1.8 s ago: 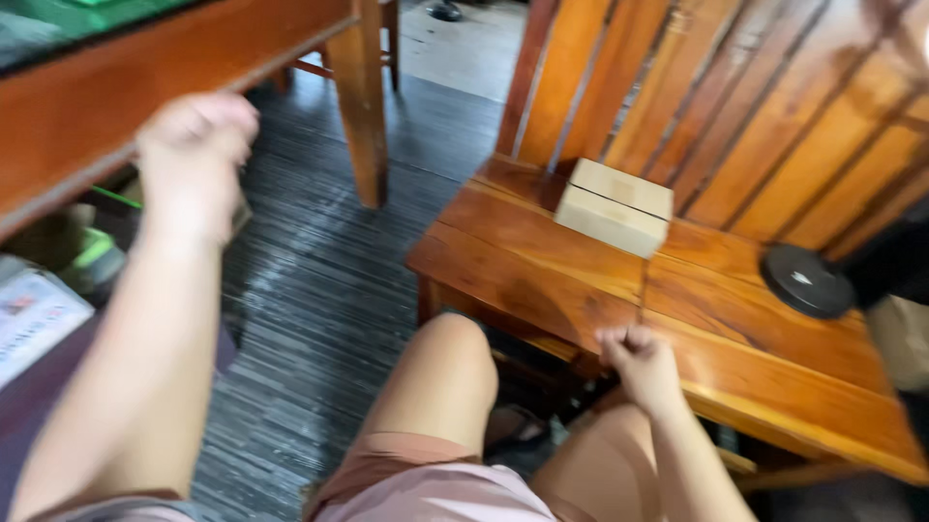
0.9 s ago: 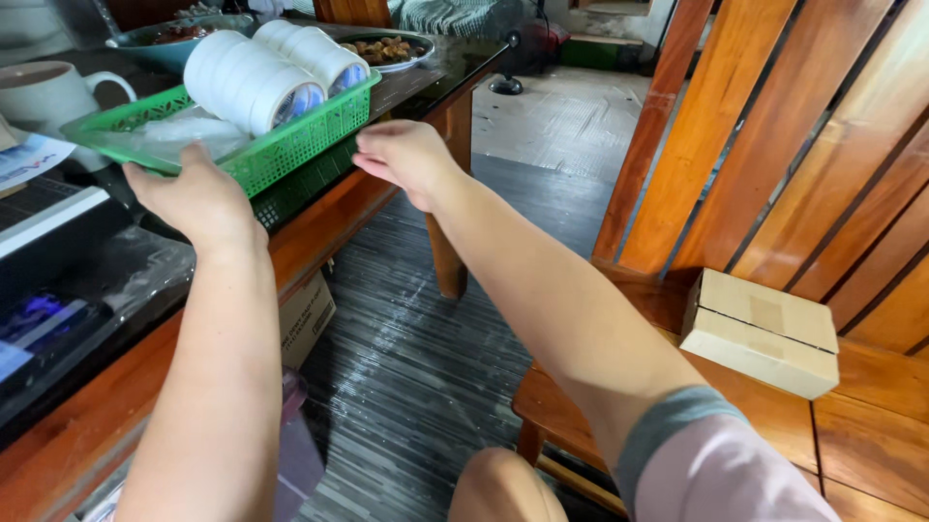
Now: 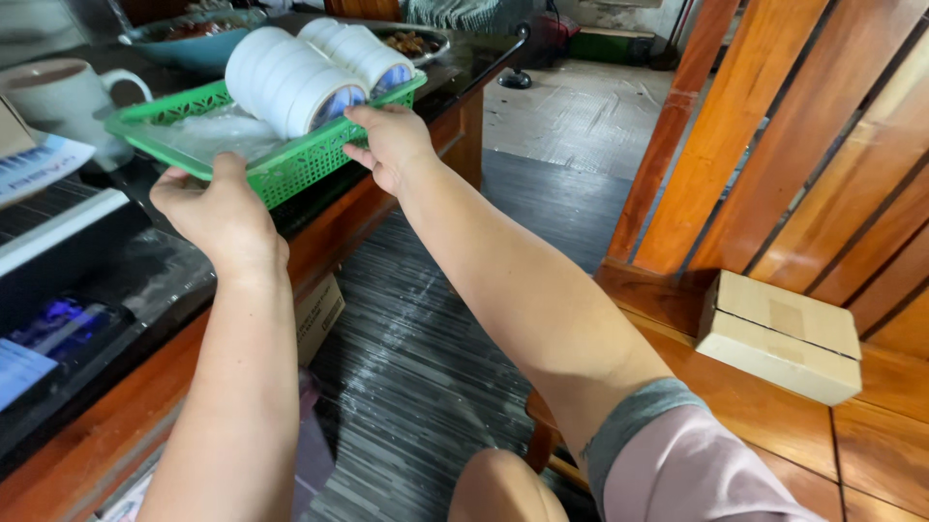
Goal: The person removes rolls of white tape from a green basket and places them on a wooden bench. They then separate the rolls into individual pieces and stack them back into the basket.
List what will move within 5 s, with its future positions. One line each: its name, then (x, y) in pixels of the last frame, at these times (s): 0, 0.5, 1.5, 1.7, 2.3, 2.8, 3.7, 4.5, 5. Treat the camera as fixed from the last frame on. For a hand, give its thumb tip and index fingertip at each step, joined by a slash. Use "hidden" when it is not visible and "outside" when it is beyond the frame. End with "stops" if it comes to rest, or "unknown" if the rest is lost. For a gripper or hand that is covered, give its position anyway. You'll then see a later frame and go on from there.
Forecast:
green plastic basket: (264, 130) (405, 157) (692, 404) (683, 401) (694, 407) stops
stack of white tape rolls: (360, 57) (360, 57) (360, 57) (360, 57) (360, 57) (360, 57) (806, 448) (855, 427) (891, 342)
left hand: (222, 160)/(191, 166) (375, 204)/(335, 205) (593, 421)/(580, 386) (585, 408)/(576, 378) (620, 391)/(611, 367) (730, 497)/(739, 477) (732, 482)/(757, 434) (779, 391)/(784, 382) (849, 310)/(855, 293)
right hand: (346, 106)/(370, 103) (501, 149)/(523, 172) (703, 467)/(720, 486) (697, 472)/(701, 485) outside/(761, 521) outside (773, 396)/(758, 405) (843, 394)/(806, 392) (855, 339)/(829, 330)

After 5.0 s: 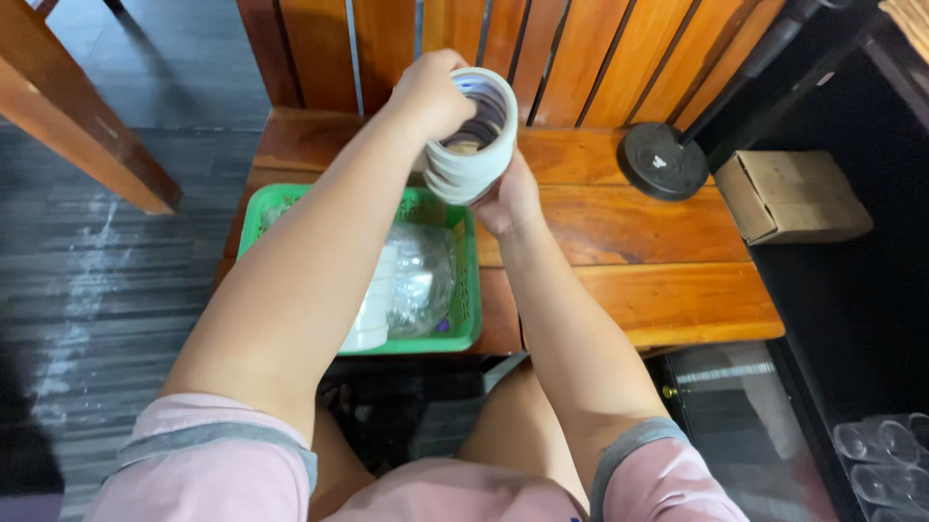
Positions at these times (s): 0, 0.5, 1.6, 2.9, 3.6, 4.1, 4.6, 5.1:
green plastic basket: (363, 270) (363, 270) (363, 270) (500, 311) (614, 270) stops
stack of white tape rolls: (469, 135) (439, 114) stops
stack of white tape rolls: (373, 302) (373, 302) (373, 302) (373, 302) (373, 302) (648, 297) (652, 296) (647, 271)
left hand: (466, 105)/(471, 82) (444, 54)/(451, 83) (458, 40)/(430, 78) (419, 310)/(394, 280) (543, 276)/(504, 236) (667, 370)/(609, 265) (628, 251)/(593, 235) (630, 256)/(596, 207)
right hand: (495, 134)/(474, 131) (468, 106)/(444, 105) (497, 98)/(493, 95) (592, 348)/(601, 318) (701, 305)/(714, 288) (695, 265)/(683, 249) (683, 253)/(670, 242) (689, 258)/(692, 225)

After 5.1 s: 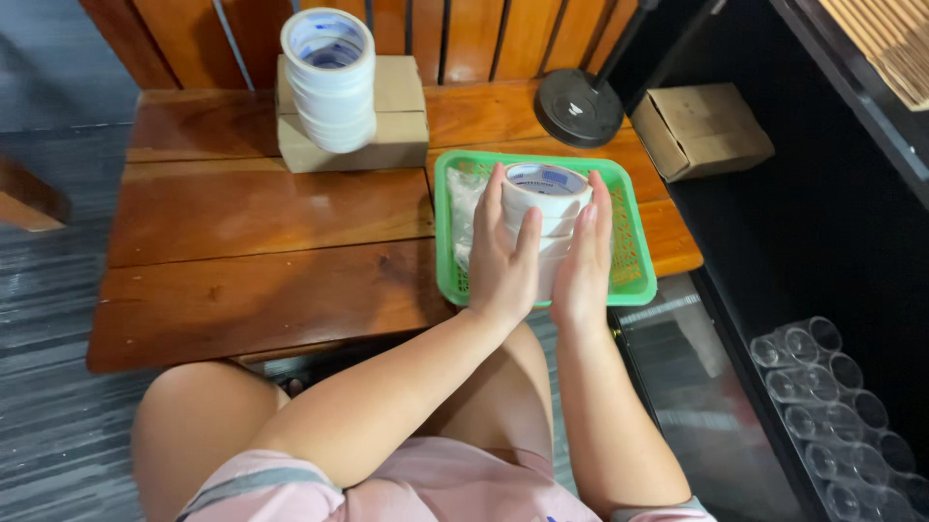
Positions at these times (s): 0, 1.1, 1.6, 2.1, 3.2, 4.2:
stack of white tape rolls: (543, 225) (316, 195) stops
clear plastic bag: (472, 215) (472, 215) (472, 215) (472, 215) (518, 221) (279, 330)
white tape roll: (546, 186) (316, 178) stops
left hand: (533, 210)/(498, 164) (299, 214)/(273, 167) (289, 200)/(281, 176) (289, 239)/(240, 221) (486, 291)/(480, 289) (197, 313)/(164, 247)
right hand: (590, 205)/(594, 171) (377, 200)/(372, 169) (385, 199)/(378, 174) (498, 244)/(517, 224) (568, 247)/(567, 229) (607, 288)/(612, 286)

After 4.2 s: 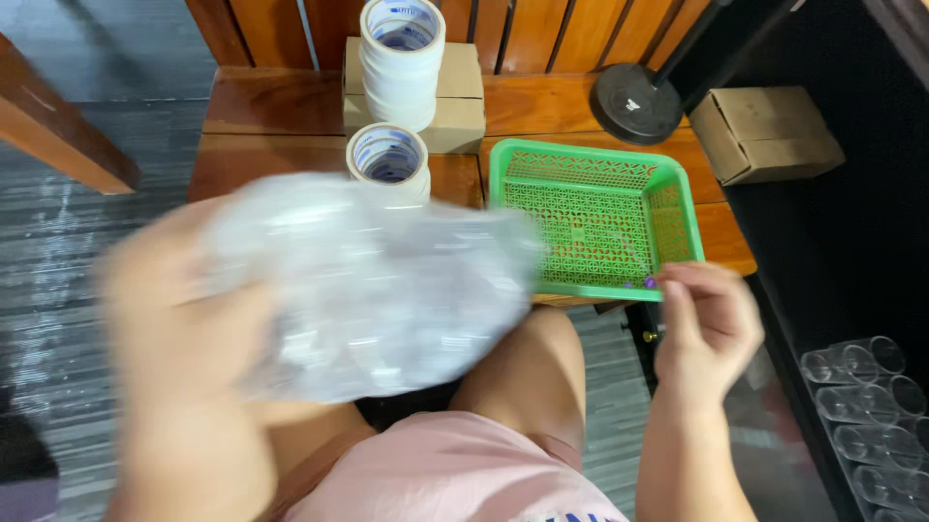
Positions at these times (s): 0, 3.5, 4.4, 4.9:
green plastic basket: (592, 220) (569, 196) stops
clear plastic bag: (363, 287) (255, 218) stops
left hand: (288, 267)/(264, 203) (204, 397)/(243, 394) (400, 312)/(392, 325) (409, 319)/(401, 323)
right hand: (671, 278)/(676, 277) (642, 235)/(663, 186) (545, 267)/(544, 254) (482, 263)/(481, 255)

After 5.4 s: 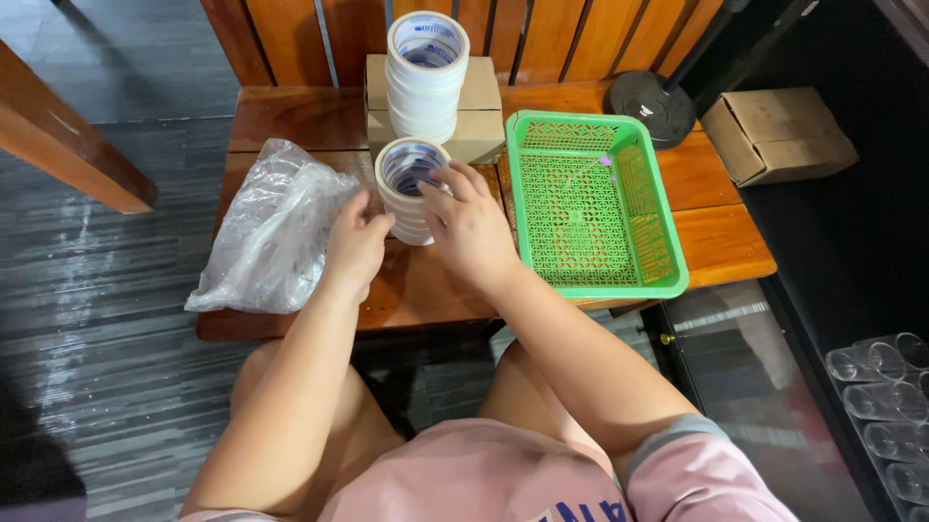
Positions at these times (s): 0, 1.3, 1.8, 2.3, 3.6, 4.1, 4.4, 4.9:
white tape roll: (411, 168) (521, 187) (637, 231) (662, 245) stops
left hand: (390, 214)/(366, 193) (521, 253)/(512, 169) (617, 281)/(645, 207) (644, 269)/(632, 272) (629, 272)/(638, 262) (479, 250)/(487, 239) (392, 226)/(388, 211) (414, 219)/(375, 177)
right hand: (428, 210)/(421, 186) (542, 217)/(540, 196) (646, 257)/(676, 235) (673, 262)/(698, 245) (683, 249)/(721, 234) (573, 251)/(585, 235) (499, 238)/(501, 214) (431, 237)/(428, 195)

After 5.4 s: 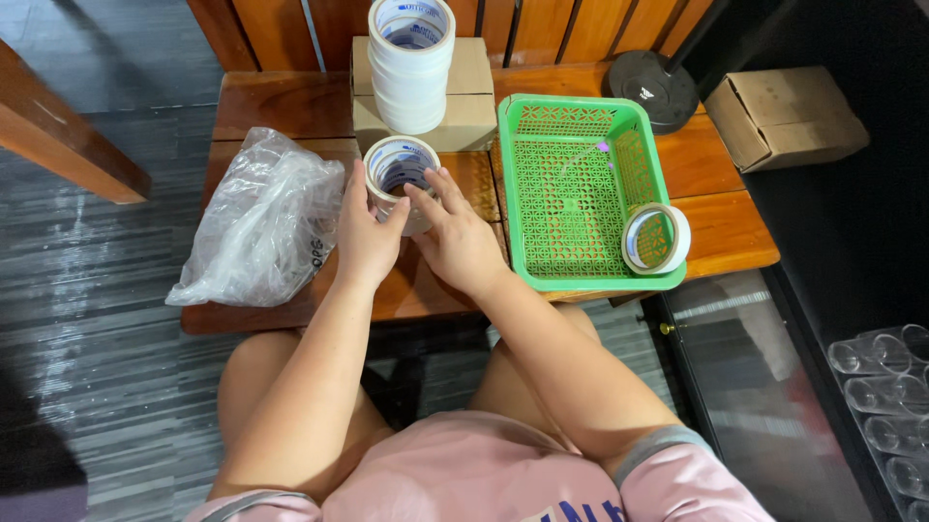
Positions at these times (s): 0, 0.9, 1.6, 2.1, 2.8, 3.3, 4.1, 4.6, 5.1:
white tape roll: (401, 170) (402, 168) (402, 169) (403, 171) (504, 179) (628, 224) (646, 232) (640, 239) (638, 240)
left hand: (407, 199)/(357, 162) (404, 203)/(356, 164) (406, 203)/(360, 161) (407, 202)/(363, 158) (504, 208)/(483, 151) (611, 244)/(605, 198) (636, 258)/(626, 236) (630, 241)/(620, 223) (633, 216)/(652, 206)
right hand: (415, 237)/(406, 188) (417, 230)/(416, 184) (421, 211)/(414, 183) (417, 206)/(416, 191) (505, 230)/(513, 213) (633, 259)/(651, 249) (641, 258)/(669, 253) (646, 258)/(675, 250) (644, 260)/(683, 241)

